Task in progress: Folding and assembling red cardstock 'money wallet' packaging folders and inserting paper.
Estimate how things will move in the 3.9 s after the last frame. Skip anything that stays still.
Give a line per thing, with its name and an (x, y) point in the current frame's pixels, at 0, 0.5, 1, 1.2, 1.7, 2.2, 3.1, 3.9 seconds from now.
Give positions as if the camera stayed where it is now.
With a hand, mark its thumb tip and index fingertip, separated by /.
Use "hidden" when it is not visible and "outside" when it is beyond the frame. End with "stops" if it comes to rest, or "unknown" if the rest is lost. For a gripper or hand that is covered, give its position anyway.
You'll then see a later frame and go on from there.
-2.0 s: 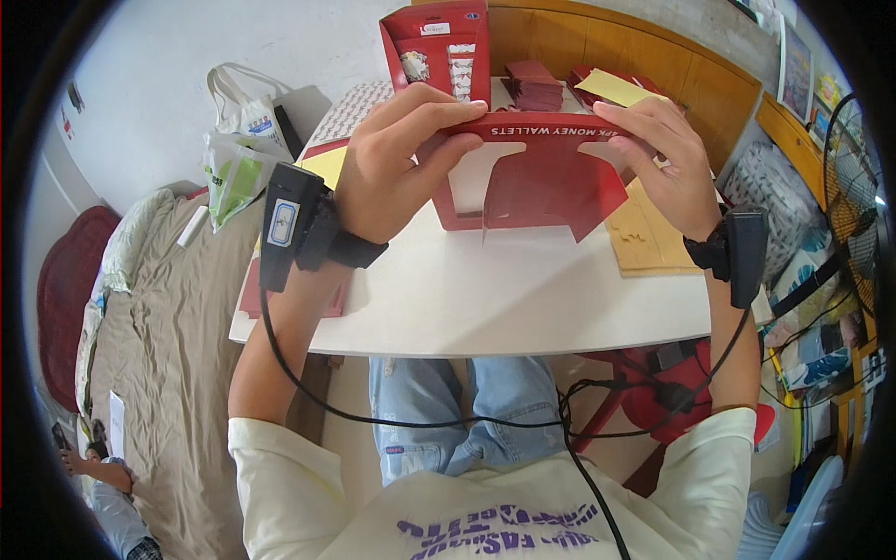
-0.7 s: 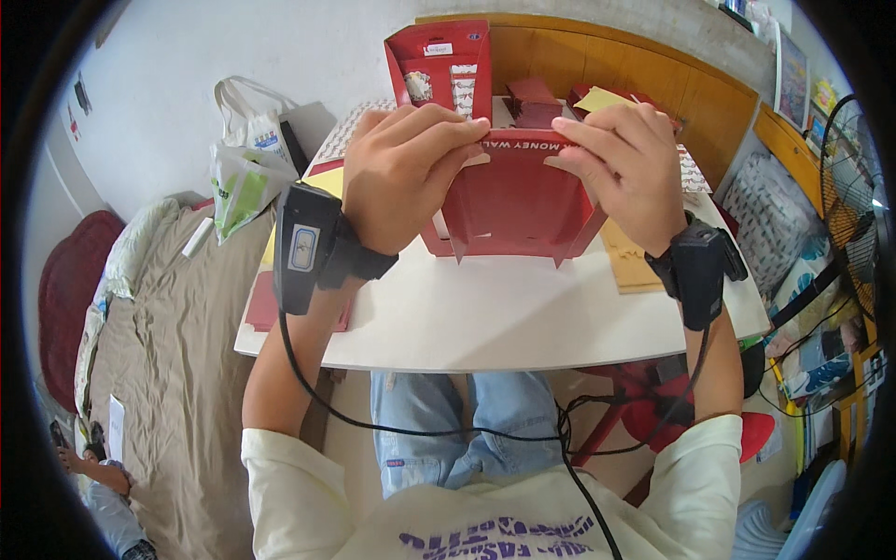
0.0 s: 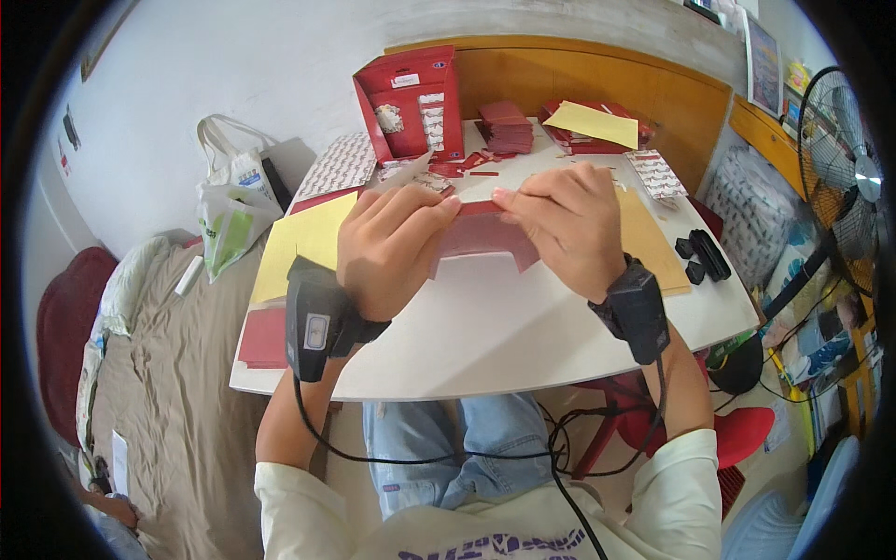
red money wallet packaging folder: (483, 231) (463, 272) (437, 270) (428, 269) (432, 263) (454, 254) (461, 257) (460, 261)
yellow sticker sheet: (305, 241) (305, 241) (305, 241) (305, 241) (305, 241) (299, 243) (313, 230) (305, 265)
left hand: (441, 225)/(453, 206) (455, 333)/(467, 316) (446, 333)/(455, 316) (438, 327)/(446, 308) (436, 303)/(441, 292) (350, 269)/(336, 239) (299, 260)/(298, 256) (338, 299)/(342, 284)
right hand: (508, 217)/(496, 199) (511, 311)/(499, 277) (460, 351)/(440, 299) (464, 340)/(445, 297) (484, 294)/(472, 294) (509, 282)/(496, 273) (515, 287)/(502, 279) (512, 294)/(496, 288)

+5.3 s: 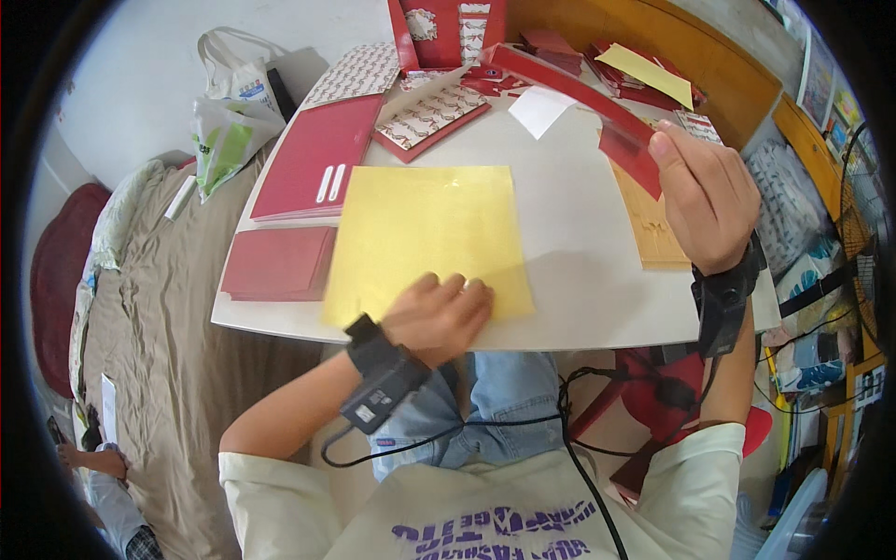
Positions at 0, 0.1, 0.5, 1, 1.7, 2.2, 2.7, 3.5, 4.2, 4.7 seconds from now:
red money wallet packaging folder: (588, 105) (602, 99) (617, 126) (612, 136) (613, 149) (598, 172) stops
yellow sticker sheet: (428, 241) (458, 255) (503, 262) (489, 249) stops
left hand: (466, 322)/(480, 293) (496, 347)/(505, 317) (508, 334)/(522, 300) (520, 320)/(524, 290) (517, 303)/(523, 289) (517, 301)/(521, 289) (516, 292)/(517, 284) (519, 291)/(519, 284) (525, 292)/(527, 284) (525, 287)/(531, 279)
right hand: (657, 160)/(654, 137) (673, 165)/(671, 137) (692, 187)/(686, 157) (681, 193)/(677, 166) (676, 206)/(676, 182) (658, 223)/(656, 204) (651, 231)/(647, 210) (651, 230)/(648, 207) (653, 229)/(650, 211) (657, 230)/(656, 210)

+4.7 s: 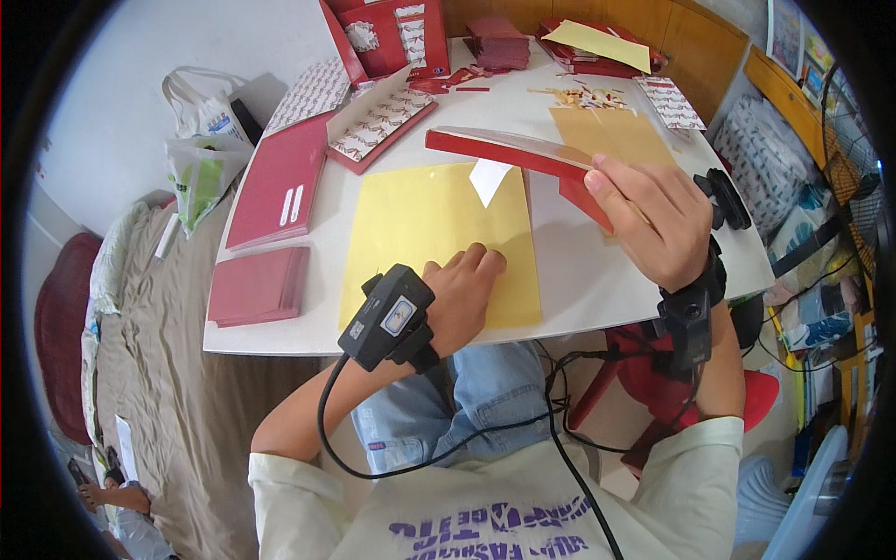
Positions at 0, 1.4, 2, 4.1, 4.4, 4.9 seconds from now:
red money wallet packaging folder: (521, 153) (513, 169) (509, 177) (530, 191) stops
yellow sticker sheet: (441, 242) (441, 246) (455, 278) stops
left hand: (486, 279)/(491, 269) (472, 306)/(483, 282) (457, 312)/(464, 293) (517, 238)/(503, 216) (524, 233)/(507, 213) (523, 229)/(507, 207)
right hand: (604, 200)/(594, 178) (582, 218)/(571, 201) (574, 224)/(562, 212) (558, 250)/(562, 251) (557, 250)/(560, 252) unknown

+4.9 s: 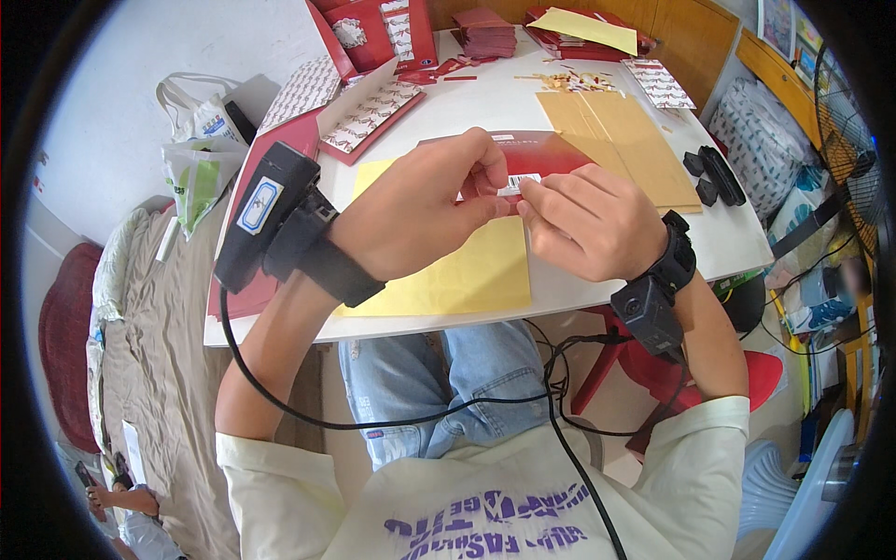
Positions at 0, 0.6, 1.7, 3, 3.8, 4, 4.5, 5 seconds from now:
left hand: (506, 206)/(488, 185) (504, 206)/(486, 184) (490, 214)/(491, 185) (480, 240)/(498, 217) (489, 224)/(495, 191) (481, 219)/(467, 197) (482, 218)/(482, 189) (460, 206)/(489, 179)

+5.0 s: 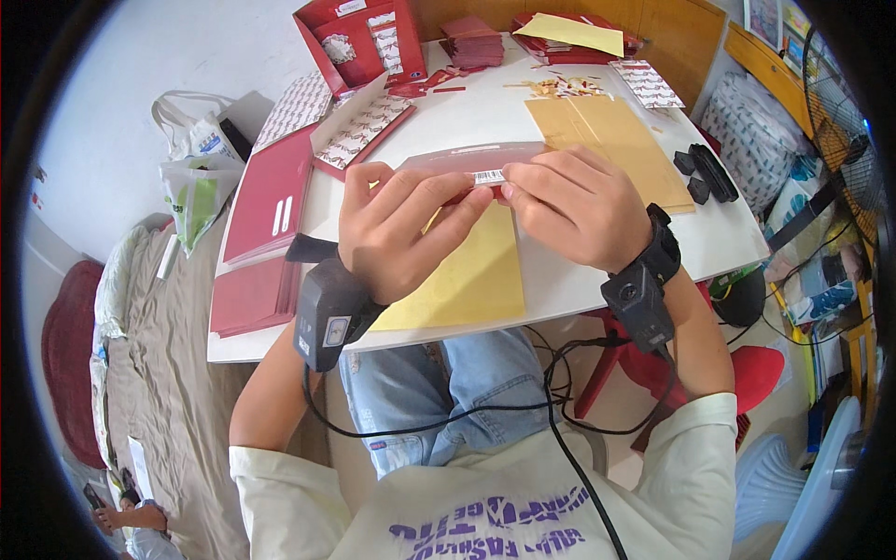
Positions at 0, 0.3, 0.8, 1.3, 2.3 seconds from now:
yellow sticker sheet: (434, 252) (434, 252) (434, 252) (434, 252) (292, 240)
left hand: (450, 219)/(477, 192) (454, 218)/(470, 198) (454, 231)/(442, 228) (424, 293)/(392, 221) (199, 252)/(206, 212)
right hand: (524, 206)/(532, 207) (524, 208)/(532, 210) (526, 220)/(531, 217) (554, 210)/(535, 181) (560, 174)/(551, 148)

